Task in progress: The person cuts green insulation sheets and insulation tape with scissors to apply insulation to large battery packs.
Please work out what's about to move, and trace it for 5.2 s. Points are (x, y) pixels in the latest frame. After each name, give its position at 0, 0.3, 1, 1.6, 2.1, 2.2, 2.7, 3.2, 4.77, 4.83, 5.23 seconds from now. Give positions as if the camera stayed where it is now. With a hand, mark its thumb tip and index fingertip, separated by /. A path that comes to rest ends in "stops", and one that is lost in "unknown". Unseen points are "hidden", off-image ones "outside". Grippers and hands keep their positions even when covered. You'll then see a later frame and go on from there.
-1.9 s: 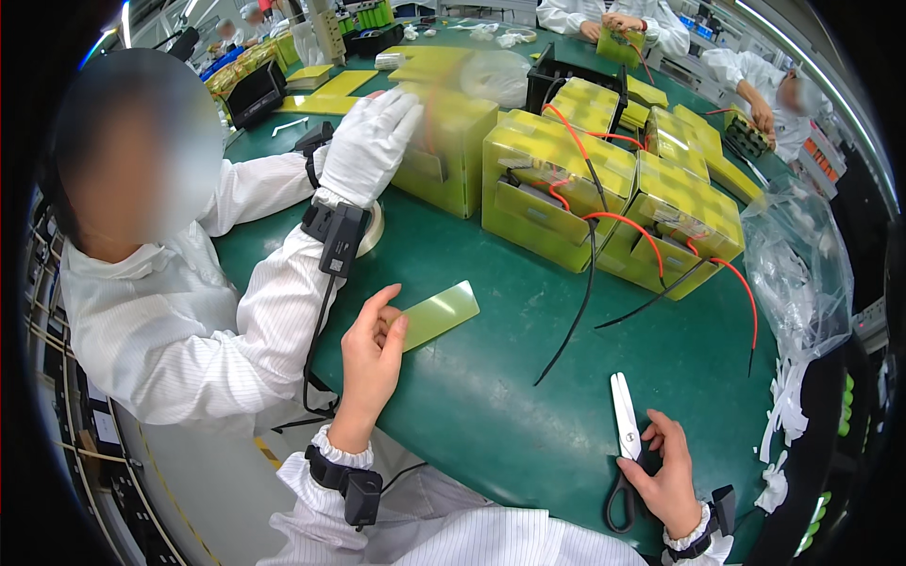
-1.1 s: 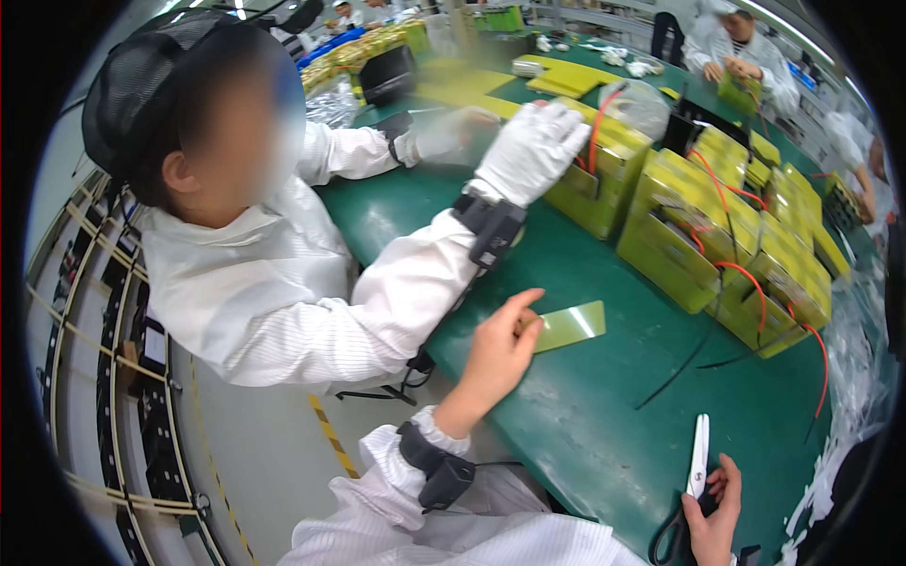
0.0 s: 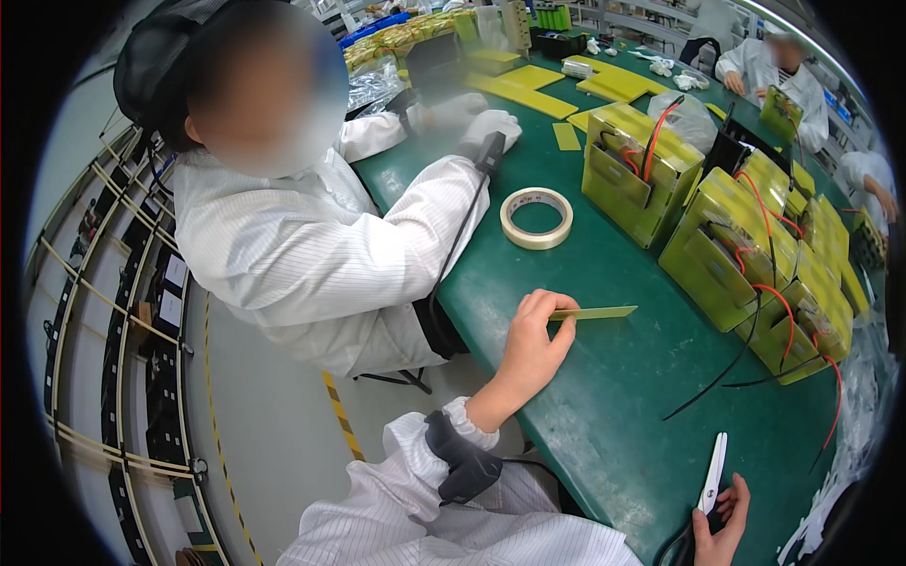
small green insulation strip: (592, 313) (592, 312) (590, 306) (580, 320) (552, 310) (545, 307) (556, 312) (555, 316) (575, 331) (575, 330) (571, 323)
left hand: (569, 319)/(571, 309) (572, 319)/(571, 310) (570, 311)/(565, 306) (557, 315)/(560, 308) (537, 307)/(517, 276) (537, 306)/(516, 276) (558, 320)/(552, 288) (559, 321)/(552, 294) (580, 337)/(573, 336) stops

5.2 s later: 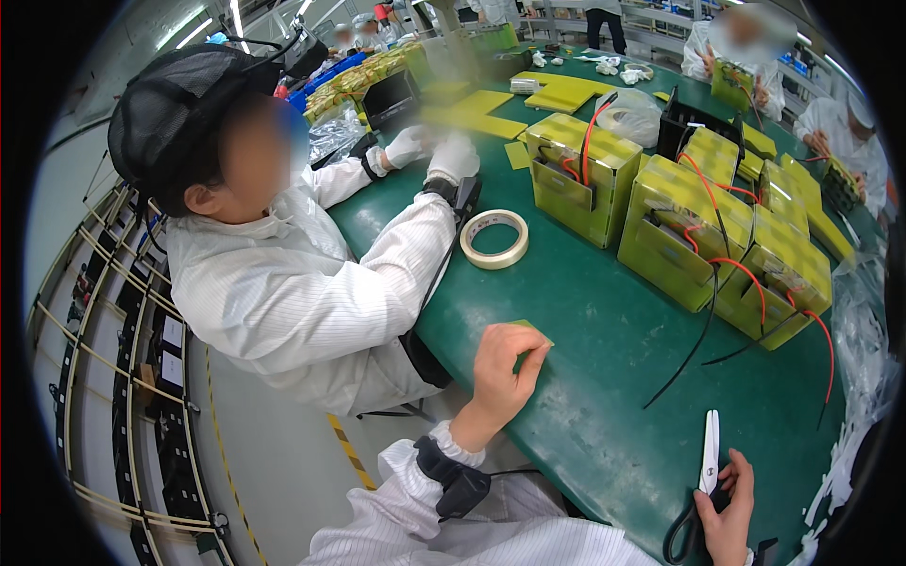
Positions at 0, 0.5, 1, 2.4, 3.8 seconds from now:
left hand: (546, 343)/(537, 342) (544, 343)/(537, 341) (543, 342)/(534, 342) (521, 342)/(516, 341) (511, 338)/(506, 336)
right hand: (703, 493)/(730, 454) (703, 493)/(731, 454) (703, 493)/(731, 455) (688, 499)/(722, 456) (685, 498)/(720, 454)

